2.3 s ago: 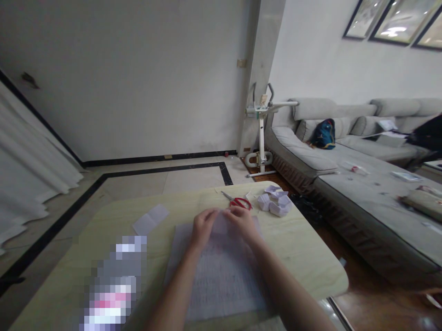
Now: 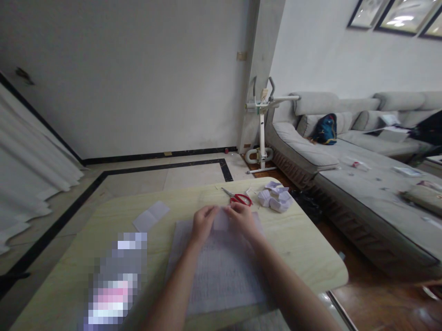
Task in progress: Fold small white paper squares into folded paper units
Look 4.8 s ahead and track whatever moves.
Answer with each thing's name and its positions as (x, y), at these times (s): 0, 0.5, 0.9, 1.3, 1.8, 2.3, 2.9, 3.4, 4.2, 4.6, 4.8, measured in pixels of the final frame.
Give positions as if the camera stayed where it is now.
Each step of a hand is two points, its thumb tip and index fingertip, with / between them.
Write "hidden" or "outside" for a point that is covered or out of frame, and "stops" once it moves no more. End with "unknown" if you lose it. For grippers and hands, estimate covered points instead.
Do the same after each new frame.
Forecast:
small white paper square: (221, 219) (220, 219) (219, 218) (219, 218) (224, 218) (221, 218) (226, 209) (226, 208) (223, 212) stops
left hand: (219, 208)/(220, 209) (217, 207)/(219, 207) (216, 206)/(218, 207) (215, 206)/(217, 209) (221, 209)/(222, 211) (220, 208)/(220, 209) (224, 211)/(221, 200) (224, 211)/(221, 200) (222, 209)/(222, 213) stops

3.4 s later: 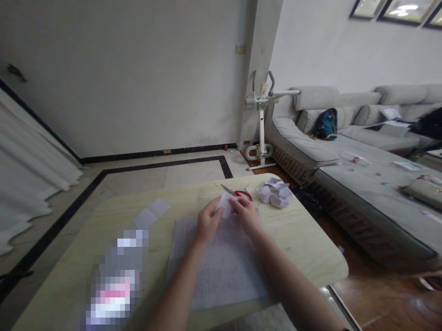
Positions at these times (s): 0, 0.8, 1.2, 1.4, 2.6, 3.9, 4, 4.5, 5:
small white paper square: (226, 205) (223, 208) (222, 210) (222, 211) (220, 209) (217, 206) (217, 206) (219, 207) (222, 203)
left hand: (224, 208)/(222, 197) (222, 206)/(222, 210) (221, 206)/(221, 210) (221, 207)/(220, 213) (218, 206)/(216, 215) (216, 203)/(215, 212) stops
right hand: (232, 199)/(233, 207) (229, 201)/(229, 209) (228, 203)/(229, 211) (230, 202)/(228, 208) (225, 205)/(229, 215) (223, 208)/(229, 217) (223, 209)/(229, 219) (223, 207)/(229, 215) (226, 204)/(227, 209)

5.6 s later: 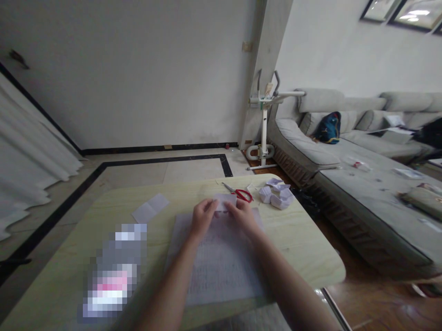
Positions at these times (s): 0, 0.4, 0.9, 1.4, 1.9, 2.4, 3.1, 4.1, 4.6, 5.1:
small white paper square: (224, 202) (226, 201) (223, 202) (222, 202) (220, 195) (217, 196) (222, 206) (222, 212) stops
left hand: (219, 201)/(220, 206) (222, 204)/(222, 211) (220, 203)/(220, 211) (218, 201)/(219, 209) (209, 195)/(212, 197) (212, 200)/(208, 191) (220, 202)/(221, 204) (219, 202)/(218, 209) (219, 202)/(217, 212) (222, 204)/(221, 211)
right hand: (226, 202)/(227, 209) (230, 199)/(229, 207) (226, 202)/(227, 210) (228, 200)/(232, 211) (229, 201)/(226, 206) (231, 199)/(230, 188) (226, 203)/(227, 209) (227, 203)/(231, 211) stops

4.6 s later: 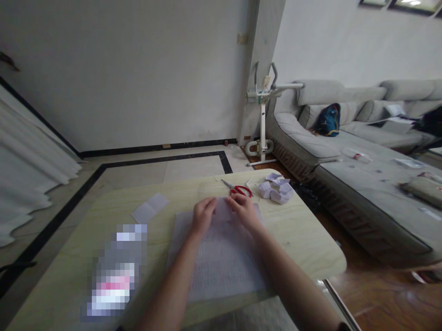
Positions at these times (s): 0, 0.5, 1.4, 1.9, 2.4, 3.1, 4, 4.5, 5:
small white paper square: (222, 209) (224, 207) (227, 199) (226, 200) (224, 204) (222, 204) (223, 205) (222, 197) (224, 196)

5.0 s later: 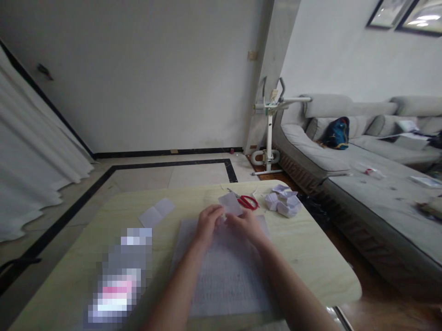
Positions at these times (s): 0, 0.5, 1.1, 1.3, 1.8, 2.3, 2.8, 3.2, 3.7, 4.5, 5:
left hand: (224, 209)/(223, 215) (220, 206)/(216, 217) (222, 206)/(222, 211) (219, 206)/(218, 214) (220, 205)/(220, 211) (228, 209)/(227, 218) (231, 211)/(228, 223) (227, 210)/(224, 220) (232, 212)/(229, 223) (232, 214)/(228, 223) (228, 209)/(227, 214)
right hand: (227, 214)/(227, 220) (227, 216)/(227, 221) (228, 215)/(229, 224) (226, 218)/(229, 228) (231, 210)/(231, 215) (231, 210)/(232, 213) (234, 209)/(236, 211) (239, 204)/(237, 204) (236, 208)/(238, 212) (247, 201)/(248, 208) (235, 208)/(235, 216)

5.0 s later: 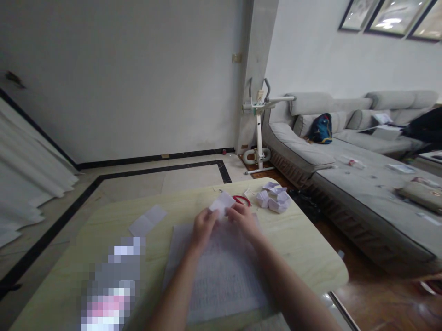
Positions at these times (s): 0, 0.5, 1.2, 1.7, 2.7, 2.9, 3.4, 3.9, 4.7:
small white paper square: (222, 205) (212, 208) (217, 213) (221, 213) (220, 213) (219, 217) stops
left hand: (220, 211)/(220, 216) (213, 208)/(212, 208) (216, 212)/(217, 210) (218, 211)/(223, 214) (221, 211)/(221, 209) (217, 210)/(216, 205) (215, 210)/(216, 209) (218, 211)/(218, 210) (219, 211)/(219, 210)

